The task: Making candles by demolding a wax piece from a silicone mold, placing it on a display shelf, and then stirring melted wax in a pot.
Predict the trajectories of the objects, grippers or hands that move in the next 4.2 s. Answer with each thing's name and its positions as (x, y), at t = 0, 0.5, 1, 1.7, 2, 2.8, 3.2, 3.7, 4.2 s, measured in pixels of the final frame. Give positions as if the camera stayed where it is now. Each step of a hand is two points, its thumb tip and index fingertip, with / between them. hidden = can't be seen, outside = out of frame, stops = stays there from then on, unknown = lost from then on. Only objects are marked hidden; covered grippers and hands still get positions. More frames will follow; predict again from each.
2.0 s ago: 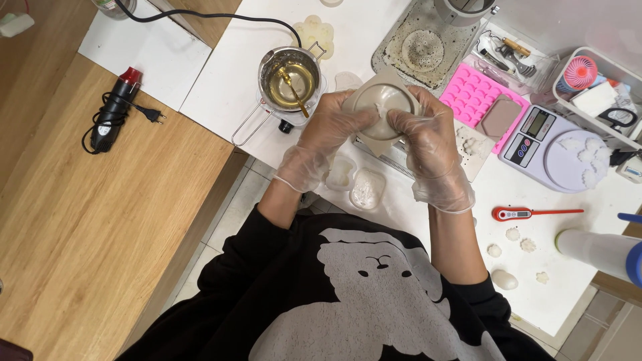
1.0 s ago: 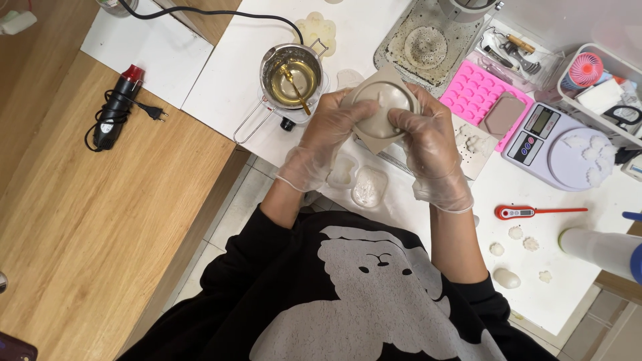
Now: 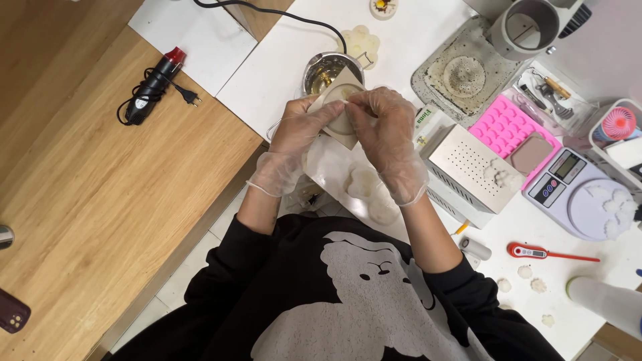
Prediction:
square beige silicone mold with round cavity: (339, 107) (260, 101) (284, 106) (434, 182) (449, 154) stops
egg-shaped translucent silicone mold: (511, 315) (511, 315) (511, 315) (511, 315) (511, 315) (511, 315) (512, 317) (581, 310) (555, 261)
left hand: (339, 102)/(342, 101) (253, 99)/(261, 104) (273, 103)/(281, 101) (433, 179)/(418, 165) (450, 152)/(426, 141) (478, 179)/(476, 162) (521, 264)/(532, 253) (588, 301)/(575, 280) (570, 253)/(561, 259)
right hand: (350, 108)/(353, 100) (339, 69)/(335, 63) (372, 58)/(370, 46) (443, 196)/(443, 195) (488, 216)/(489, 205) (611, 358)/(620, 350) (504, 313)/(520, 323) (575, 320)/(609, 300) (464, 265)/(501, 268)

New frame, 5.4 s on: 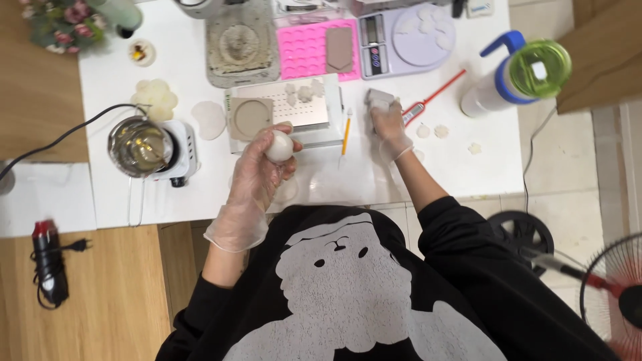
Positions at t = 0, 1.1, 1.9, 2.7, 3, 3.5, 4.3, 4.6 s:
egg-shaped translucent silicone mold: (279, 146) (285, 121) (279, 118) (271, 118) (276, 118) (285, 101) (278, 126) (291, 140)
grey handheld device: (381, 103) hidden hidden hidden hidden (335, 125) stops
left hand: (266, 132)/(287, 130) (270, 103)/(292, 95) (284, 103)/(295, 107) (269, 98)/(288, 102) (273, 102)/(291, 99) (272, 96)/(275, 83) (270, 158)/(279, 111) (280, 160)/(274, 136)
right hand: (374, 110)/(398, 99) (294, 113)/(293, 104) (285, 109)/(295, 103) (278, 115)/(282, 102) (286, 110)/(286, 91) (303, 84)/(300, 59) (270, 107)/(254, 61) (278, 120)/(259, 79)

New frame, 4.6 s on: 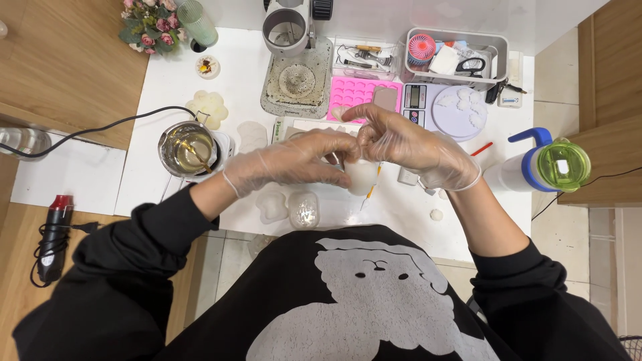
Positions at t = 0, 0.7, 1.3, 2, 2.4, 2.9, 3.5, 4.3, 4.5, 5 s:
egg-shaped translucent silicone mold: (360, 175) (344, 150) (331, 143) (350, 153) (339, 126) (335, 120) (341, 117) (355, 113) (345, 122) (324, 85)
white bud-shaped wax candle: hidden hidden hidden hidden hidden hidden (343, 96) (351, 79) (341, 84) (319, 41)
left hand: (348, 191)/(345, 168) (329, 150)/(326, 145) (328, 128)/(316, 128) (352, 142)/(339, 132) (353, 143)/(331, 105) (356, 142)/(324, 109) (356, 139)/(323, 128) (350, 119)/(337, 118) (347, 121)/(319, 131) (340, 85)/(307, 95)
right hand: (358, 156)/(342, 118) (359, 148)/(339, 125) (339, 160)/(329, 123) (347, 155)/(362, 140) (337, 110)/(355, 109) (336, 108)/(367, 102) (347, 101)/(374, 119) (441, 72)/(411, 87) (395, 116)/(396, 85) (353, 93)/(366, 54)

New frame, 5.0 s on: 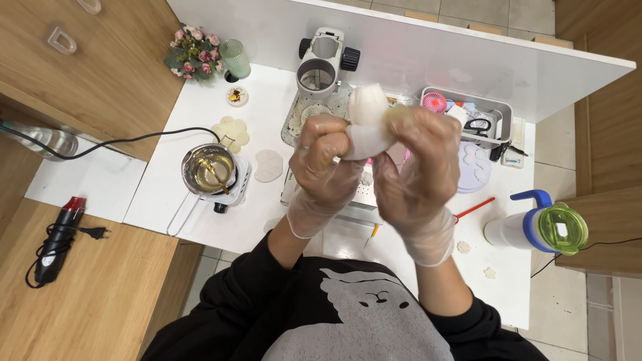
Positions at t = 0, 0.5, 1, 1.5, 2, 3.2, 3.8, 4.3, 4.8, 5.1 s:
egg-shaped translucent silicone mold: (367, 140) (358, 146) (354, 149) (357, 152) (363, 174) (305, 178) (277, 188) (292, 57) (302, 82) (308, 97)
white bud-shaped wax candle: (368, 105) (365, 125) (360, 129) (360, 130) hidden (388, 160) (442, 178) (484, 236) (486, 278) (486, 254)
left hand: (377, 140)/(351, 146) (362, 157)/(335, 161) (359, 151)/(336, 160) (355, 160)/(341, 165) (359, 168)/(343, 177) (279, 153)/(312, 147) (279, 181)/(287, 168) (300, 63)/(294, 44) (282, 91)/(271, 80) (308, 125)/(308, 110)
right hand: (390, 149)/(410, 124) (351, 172)/(373, 151) (348, 165)/(366, 159) (365, 161)/(381, 151) (364, 144)/(354, 163) (403, 137)/(375, 137) (454, 159)/(439, 167) (502, 225)/(487, 225) (504, 269)/(490, 271) (514, 258)/(496, 241)

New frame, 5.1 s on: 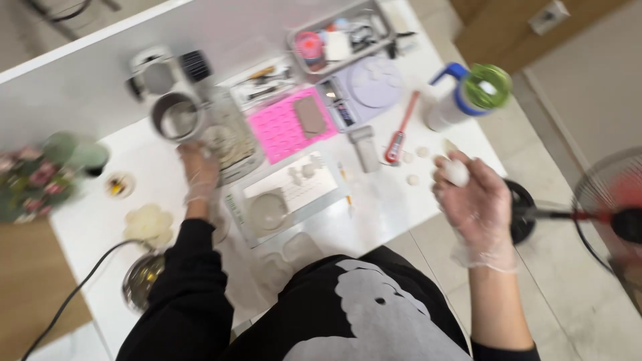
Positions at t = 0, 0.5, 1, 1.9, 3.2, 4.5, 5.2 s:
egg-shaped translucent silicone mold: (189, 146) (219, 159) hidden hidden hidden hidden hidden
white bud-shaped wax candle: (455, 172) (518, 172) outside outside outside outside outside
left hand: (214, 156)/(201, 142) (194, 193)/(175, 189) outside outside outside outside outside
right hand: (480, 161)/(455, 154) (516, 187)/(527, 142) outside outside outside outside outside

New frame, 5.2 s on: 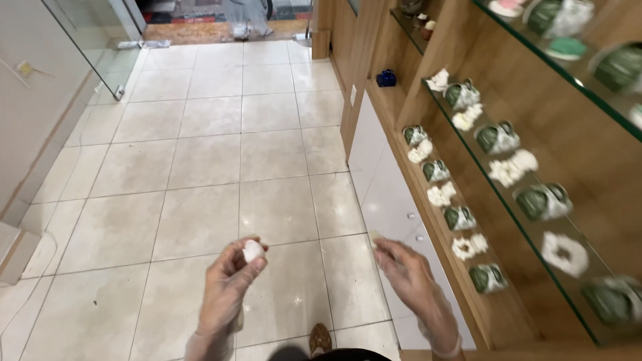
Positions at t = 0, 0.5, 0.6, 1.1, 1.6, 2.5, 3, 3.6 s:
white bud-shaped wax candle: (253, 251) (279, 87) (296, 61) (418, 5) (442, 29) (441, 36) stops
left hand: (261, 258)/(258, 239) (283, 89)/(283, 81) (301, 61)/(304, 56) (414, 8)/outside (437, 25)/(446, 27) outside (389, 3)/(393, 5) (387, 16)/(390, 19)
right hand: (379, 252)/(376, 239) (338, 100)/(343, 107) (343, 86)/(349, 96) (388, 68)/(393, 76) (391, 79)/(397, 87) (402, 60)/(409, 63) (422, 30)/(444, 24) (405, 45)/(417, 48)

